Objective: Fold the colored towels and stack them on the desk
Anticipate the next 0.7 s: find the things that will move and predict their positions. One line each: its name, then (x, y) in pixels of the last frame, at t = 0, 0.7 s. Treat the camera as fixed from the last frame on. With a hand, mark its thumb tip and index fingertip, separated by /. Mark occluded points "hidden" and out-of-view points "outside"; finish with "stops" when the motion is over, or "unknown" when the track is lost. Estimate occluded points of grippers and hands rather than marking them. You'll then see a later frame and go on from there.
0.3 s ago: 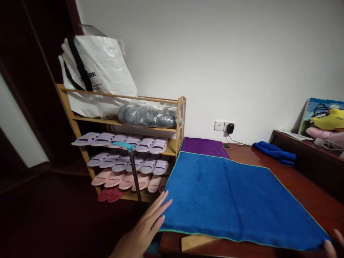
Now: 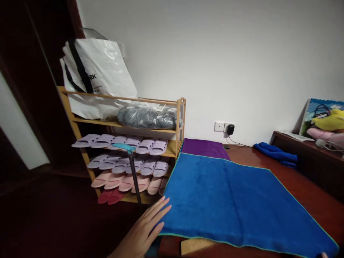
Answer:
left hand: (162, 223)/(173, 206) (216, 161)/(217, 160)

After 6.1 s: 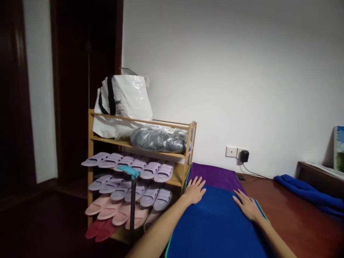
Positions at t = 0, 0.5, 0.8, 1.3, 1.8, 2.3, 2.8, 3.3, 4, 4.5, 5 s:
blue towel with green trim: (218, 224) (221, 240) (221, 240) (221, 240) (223, 244) outside outside outside outside hidden outside
purple towel: (215, 177) (215, 177) (215, 177) (215, 177) (215, 177) (219, 190) (226, 215) (228, 227) stops

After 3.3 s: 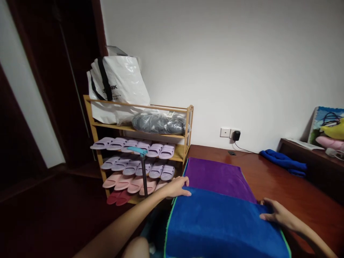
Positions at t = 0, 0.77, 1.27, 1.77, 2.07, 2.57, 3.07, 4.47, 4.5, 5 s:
blue towel with green trim: (225, 224) (240, 227) (238, 220) (231, 191) (221, 190) (218, 192) (213, 194) (218, 187) (218, 188) (219, 181)
purple towel: (218, 178) (218, 178) (218, 178) (218, 178) (218, 178) (218, 178) (218, 178) (215, 157) (215, 158) (215, 155)
left hand: (190, 195)/(188, 188) (173, 182)/(174, 182) (157, 145)/(158, 143) (181, 134)/(182, 136) (190, 145)/(191, 147) (190, 153)/(191, 154) (206, 169)/(204, 163) (207, 195)/(210, 181) (207, 194)/(210, 181) (210, 200)/(212, 182)

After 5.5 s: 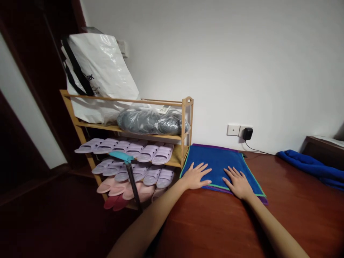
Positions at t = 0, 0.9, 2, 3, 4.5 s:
purple towel: (218, 148) (232, 189) stops
plain royal blue towel: (311, 166) (311, 166) (327, 180) (307, 255) outside
left hand: (211, 183)/(213, 170) (211, 181)/(209, 168) (210, 182)/(209, 170) (210, 184)/(212, 175) outside/(247, 228)
right hand: (224, 180)/(224, 170) (302, 183)/(311, 180) (333, 201)/(340, 205) (312, 244)/(318, 253) outside/(322, 256)

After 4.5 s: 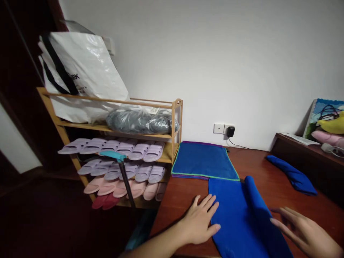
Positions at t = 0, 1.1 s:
plain royal blue towel: (247, 219) (234, 224)
left hand: (222, 230)/(222, 204) outside/(221, 224)
right hand: (273, 224)/(269, 215) (226, 238)/(224, 210)

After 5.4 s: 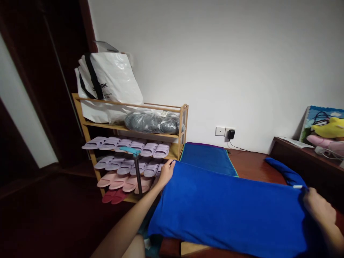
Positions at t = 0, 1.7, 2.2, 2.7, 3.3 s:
plain royal blue towel: (234, 209) (241, 202) stops
left hand: (175, 162)/(175, 166) (183, 205)/(189, 190) (185, 208)/(191, 192) stops

